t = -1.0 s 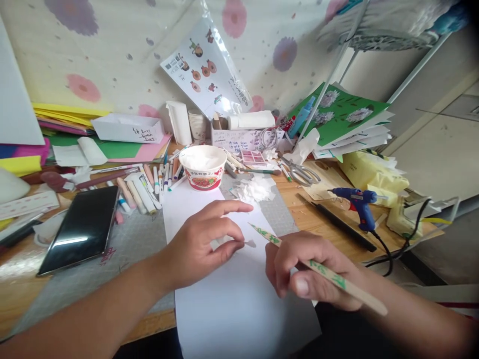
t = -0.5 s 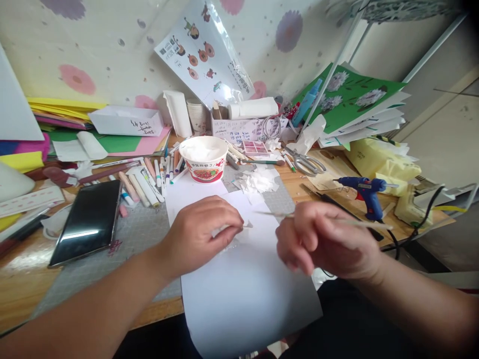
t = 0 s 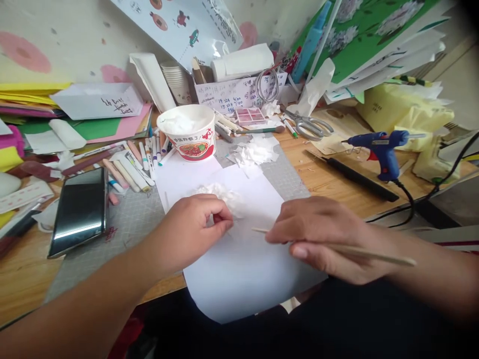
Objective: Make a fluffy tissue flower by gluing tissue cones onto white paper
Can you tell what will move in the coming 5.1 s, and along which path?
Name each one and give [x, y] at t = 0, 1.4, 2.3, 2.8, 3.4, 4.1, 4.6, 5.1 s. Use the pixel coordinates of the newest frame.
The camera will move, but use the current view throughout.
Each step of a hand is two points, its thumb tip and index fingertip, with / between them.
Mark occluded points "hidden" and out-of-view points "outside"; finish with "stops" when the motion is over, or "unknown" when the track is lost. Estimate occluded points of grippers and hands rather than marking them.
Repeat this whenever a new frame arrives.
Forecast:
pointed wooden craft stick with green print: [334, 246] [277, 212] [288, 202] [284, 226] [291, 218] [280, 241] [287, 231] [285, 208]
small white tissue cone: [231, 228] [236, 218] stops
left hand: [229, 220]/[228, 229] [224, 215]/[233, 219] [233, 204]/[234, 210] [227, 211]/[231, 220] [223, 211]/[228, 224] [220, 208]/[227, 216] [214, 201]/[219, 215] [220, 205]/[227, 213]
right hand: [295, 252]/[269, 247] [254, 214]/[244, 219] [264, 212]/[260, 220] [260, 229]/[250, 235] [265, 223]/[254, 228] [255, 241]/[242, 241] [261, 229]/[249, 230] [262, 210]/[255, 215]

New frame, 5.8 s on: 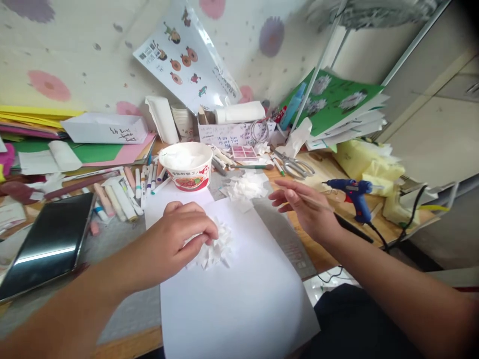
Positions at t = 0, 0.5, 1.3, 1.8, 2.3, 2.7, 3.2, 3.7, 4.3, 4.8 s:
pointed wooden craft stick with green print: [305, 198] [258, 204] [285, 212] [261, 225] [259, 240] [239, 269] [267, 289] [274, 260] [298, 243] [270, 319]
thin white tissue square: hidden [241, 193] [247, 233] [229, 250] [223, 260] [213, 279] [229, 300] [234, 266] [216, 266] [220, 264]
left hand: [204, 232]/[211, 244] [196, 238]/[201, 250] [218, 237]/[217, 229] [219, 245]/[217, 251] [220, 249]/[217, 253] [213, 246]/[213, 250] [212, 261]/[211, 261] [228, 287]/[224, 267] [210, 271]/[198, 281] [212, 264]/[198, 277]
right hand: [286, 190]/[275, 187] [253, 213]/[249, 210] [251, 223]/[264, 217] [233, 242]/[242, 233] [235, 256]/[243, 245] [229, 288]/[233, 287] [252, 295]/[262, 319] [244, 277]/[261, 270] [276, 240]/[260, 217] [252, 304]/[239, 311]

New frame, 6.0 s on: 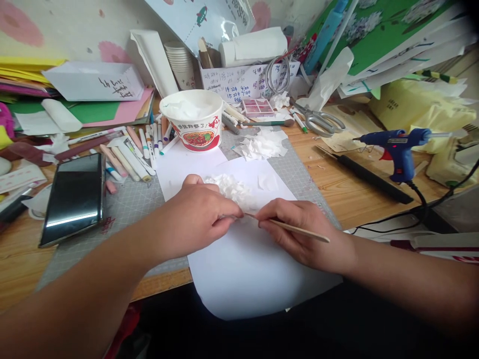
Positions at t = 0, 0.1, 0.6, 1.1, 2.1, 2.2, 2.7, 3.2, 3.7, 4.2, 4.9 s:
pointed wooden craft stick with green print: [286, 226] [287, 220] [327, 185] [280, 184] [273, 185] [283, 179] [260, 228] [299, 270] [279, 269] [322, 260] [327, 206]
small white tissue piece: [266, 182] [266, 182] [266, 182] [266, 182] [258, 184] [252, 191] [237, 214] [235, 220] [243, 219] [246, 230] hidden
left hand: [228, 217]/[239, 227] [229, 215]/[239, 225] [233, 214]/[243, 220] [230, 211]/[244, 217] [230, 210]/[245, 211] [231, 212]/[245, 211] [231, 226]/[239, 214] [227, 224]/[244, 213] [228, 220]/[233, 213] [230, 219]/[231, 218] [232, 239]/[224, 231]
right hand: [264, 224]/[260, 226] [267, 222]/[263, 223] [296, 177]/[283, 170] [279, 189]/[274, 193] [271, 188]/[268, 191] [266, 190]/[270, 191] [250, 229]/[247, 236] [263, 256]/[249, 245] [253, 247]/[244, 238] [279, 254]/[265, 248] [297, 200]/[298, 224]

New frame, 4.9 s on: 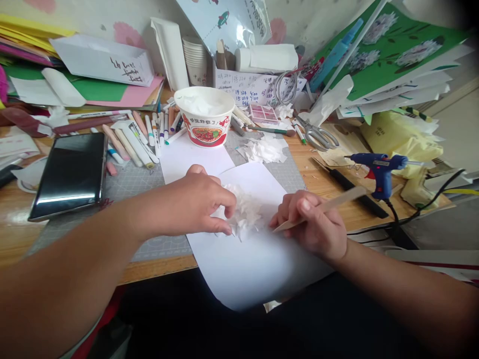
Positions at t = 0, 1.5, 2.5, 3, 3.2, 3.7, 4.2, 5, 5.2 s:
pointed wooden craft stick with green print: [320, 209] [402, 180] [297, 249] [288, 262] [286, 261] [315, 236] [313, 244] [295, 345] hidden
left hand: [229, 232]/[222, 225] outside [218, 236]/[220, 239] [226, 237]/[236, 224] [228, 238]/[240, 224] [229, 234]/[226, 233] [229, 230]/[229, 236] unknown
right hand: [296, 201]/[293, 223] [394, 152]/[353, 182] [274, 246]/[266, 247] [268, 247]/[256, 242] [267, 247]/[255, 240] [285, 237]/[280, 239] [286, 244]/[280, 248] [263, 332]/[253, 352] unknown

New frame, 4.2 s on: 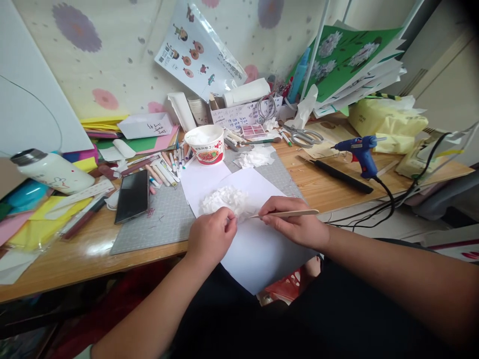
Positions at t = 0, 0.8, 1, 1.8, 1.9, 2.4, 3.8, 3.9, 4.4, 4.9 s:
pointed wooden craft stick with green print: [284, 214] [264, 271] outside outside outside [263, 287] [278, 273] [276, 261] [335, 238] [379, 216]
left hand: [230, 220]/[232, 225] [169, 282]/[166, 295] [216, 245]/[214, 254] [240, 267]/[247, 253] [234, 258]/[241, 260] [203, 294]/[222, 293] [186, 248]/[238, 237] [180, 254]/[243, 234] [208, 257]/[234, 250] [222, 254]/[225, 254]
right hand: [264, 217]/[262, 221] [242, 264]/[235, 273] outside unknown

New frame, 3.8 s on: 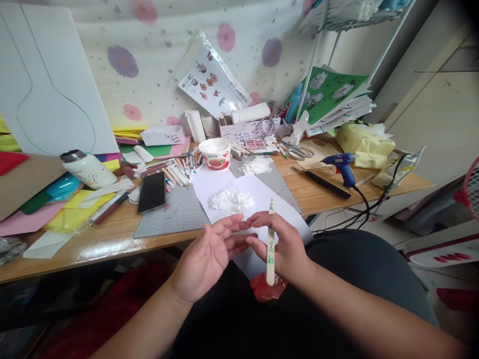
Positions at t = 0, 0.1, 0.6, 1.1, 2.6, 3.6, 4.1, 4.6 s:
pointed wooden craft stick with green print: [271, 242] [269, 235] [312, 221] [353, 215] [258, 215] [267, 166] [263, 169] [256, 184]
translucent white tissue piece: hidden hidden hidden hidden hidden [254, 164] [246, 177] [234, 196]
left hand: [208, 220]/[243, 218] [206, 221]/[247, 216] [221, 231]/[239, 231] [228, 237]/[230, 239] [231, 216]/[241, 206] unknown
right hand: [249, 238]/[254, 229] [242, 240]/[254, 222] [283, 218]/[293, 219] [330, 210]/[335, 208] [253, 213]/[247, 212] [261, 170]/[259, 165] [252, 173]/[253, 171] [250, 193]/[239, 190]

